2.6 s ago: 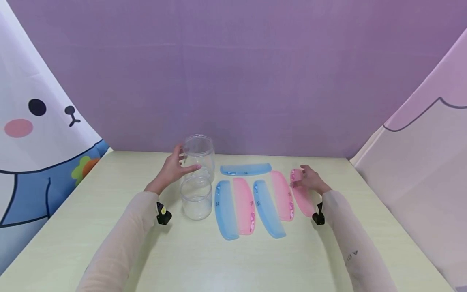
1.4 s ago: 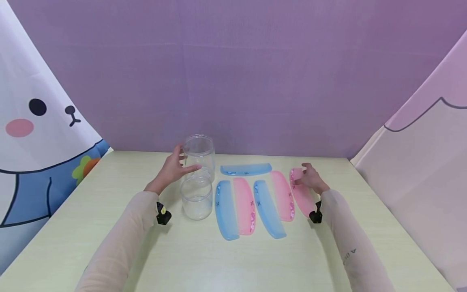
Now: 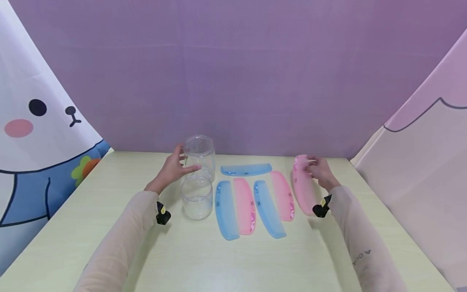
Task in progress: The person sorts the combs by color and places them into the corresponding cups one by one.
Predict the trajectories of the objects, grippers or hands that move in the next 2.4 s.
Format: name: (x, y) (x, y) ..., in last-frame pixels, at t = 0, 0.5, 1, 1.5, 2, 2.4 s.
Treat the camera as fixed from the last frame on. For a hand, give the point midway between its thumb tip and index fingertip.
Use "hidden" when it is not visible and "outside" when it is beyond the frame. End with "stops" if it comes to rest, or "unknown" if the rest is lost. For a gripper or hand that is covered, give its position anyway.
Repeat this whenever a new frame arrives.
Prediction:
pink plastic comb: (304, 186) (301, 175) (288, 166) (275, 163) (262, 156) (252, 146)
right hand: (304, 164) (303, 152) (293, 146) (279, 142) (265, 135) (255, 127)

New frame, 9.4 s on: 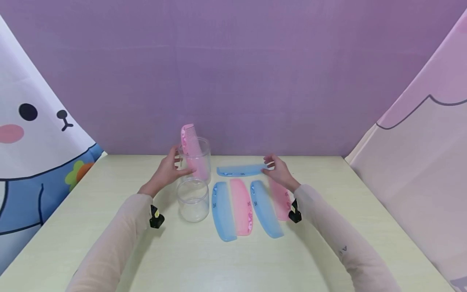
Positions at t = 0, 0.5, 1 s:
right hand: (262, 165) (270, 172) (272, 177)

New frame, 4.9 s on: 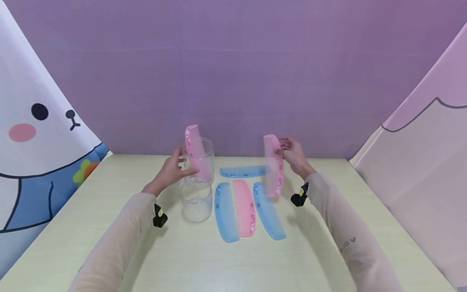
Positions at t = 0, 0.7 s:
pink plastic comb: (274, 166) (258, 160)
right hand: (275, 146) (260, 140)

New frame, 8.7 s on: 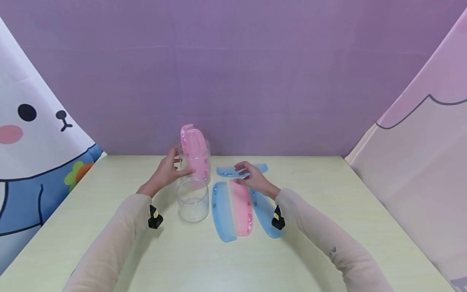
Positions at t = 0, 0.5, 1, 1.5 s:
right hand: (233, 174) (234, 184) (233, 186) (232, 187)

